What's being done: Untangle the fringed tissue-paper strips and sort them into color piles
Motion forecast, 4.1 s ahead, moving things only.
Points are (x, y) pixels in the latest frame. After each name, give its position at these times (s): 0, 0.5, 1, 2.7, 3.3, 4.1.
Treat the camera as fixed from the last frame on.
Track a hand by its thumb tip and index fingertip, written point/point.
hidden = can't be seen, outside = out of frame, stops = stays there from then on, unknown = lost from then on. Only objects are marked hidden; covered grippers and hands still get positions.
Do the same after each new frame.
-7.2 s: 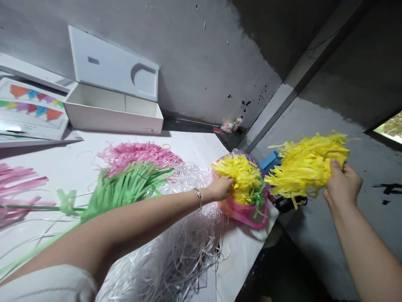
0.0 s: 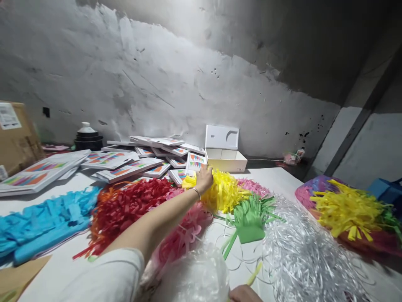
yellow fringed tissue-paper bundle: (220, 191) (221, 188) (218, 214) hidden outside outside
clear plastic bag: (192, 275) (192, 275) (196, 290) outside outside outside
left hand: (218, 183)/(218, 177) (223, 186)/(222, 182) (206, 183)/(206, 187) unknown

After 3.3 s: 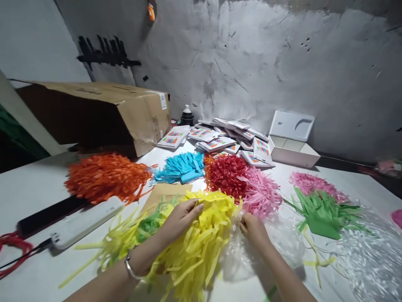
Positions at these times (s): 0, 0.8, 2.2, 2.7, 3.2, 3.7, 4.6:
yellow fringed tissue-paper bundle: (198, 239) (201, 245) (202, 235) (258, 150) (290, 184) stops
single yellow fringed tissue sheet: hidden hidden (308, 225) (330, 257) (327, 258) (307, 299) outside
clear plastic bag: (261, 247) (270, 244) stops
left hand: (204, 205)/(196, 216) (205, 226)/(214, 218) (195, 191)/(199, 187) (270, 126)/(267, 125) (314, 231)/(326, 210) (264, 286)/(282, 278) (197, 282)/(195, 254)
right hand: (237, 222)/(239, 221) (216, 234)/(212, 233) (350, 237)/(350, 232) (367, 268)/(368, 263) (351, 269)/(344, 257) outside outside

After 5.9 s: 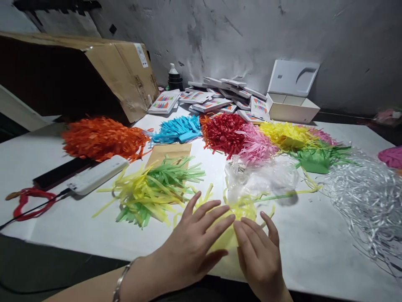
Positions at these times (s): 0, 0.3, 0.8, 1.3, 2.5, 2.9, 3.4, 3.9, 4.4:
single yellow fringed tissue sheet: (227, 235) (224, 222) (213, 224) (224, 223) (221, 219) (221, 216) (219, 225) (219, 222) (220, 235)
left hand: (216, 238)/(231, 216) (188, 195)/(205, 190) (196, 249)/(212, 230) (207, 236)/(220, 228) (209, 209)/(204, 218) (215, 220)/(216, 210) (207, 220)/(206, 225) (215, 222)/(214, 217) (210, 230)/(207, 235)
right hand: (244, 239)/(234, 227) (249, 245)/(239, 233) (217, 247)/(207, 240) (280, 227)/(274, 213) (234, 212)/(231, 210) (226, 226)/(221, 230) (232, 225)/(231, 232) (224, 226)/(220, 232) (232, 240)/(225, 231)

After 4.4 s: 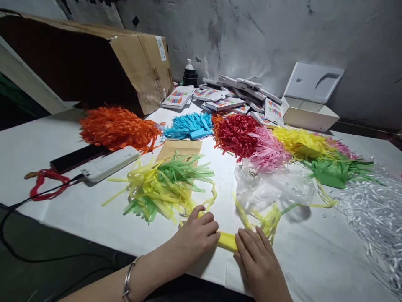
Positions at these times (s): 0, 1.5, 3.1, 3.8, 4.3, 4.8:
single yellow fringed tissue sheet: (227, 241) (229, 240) (278, 236) (287, 235) (287, 237) (293, 231)
left hand: (217, 234)/(214, 239) (217, 229)/(215, 236) (272, 189)/(272, 180) (253, 179)/(256, 186) (262, 194)/(267, 195) (280, 200)/(277, 199)
right hand: (240, 249)/(233, 238) (246, 244)/(239, 249) (292, 218)/(280, 228) (289, 208)/(285, 216) (289, 210)/(287, 217) (289, 203)/(290, 214)

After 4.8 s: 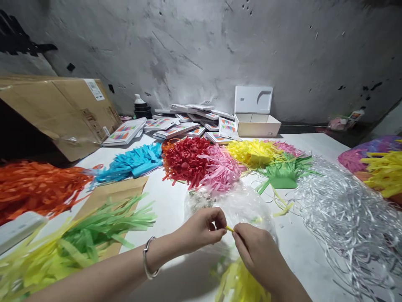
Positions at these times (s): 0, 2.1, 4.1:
single yellow fringed tissue sheet: (240, 273) outside hidden
pink fringed tissue-paper bundle: (222, 169) (222, 169) (210, 152)
left hand: (226, 233)/(223, 231) (66, 202)/(84, 189) (191, 122)/(196, 120)

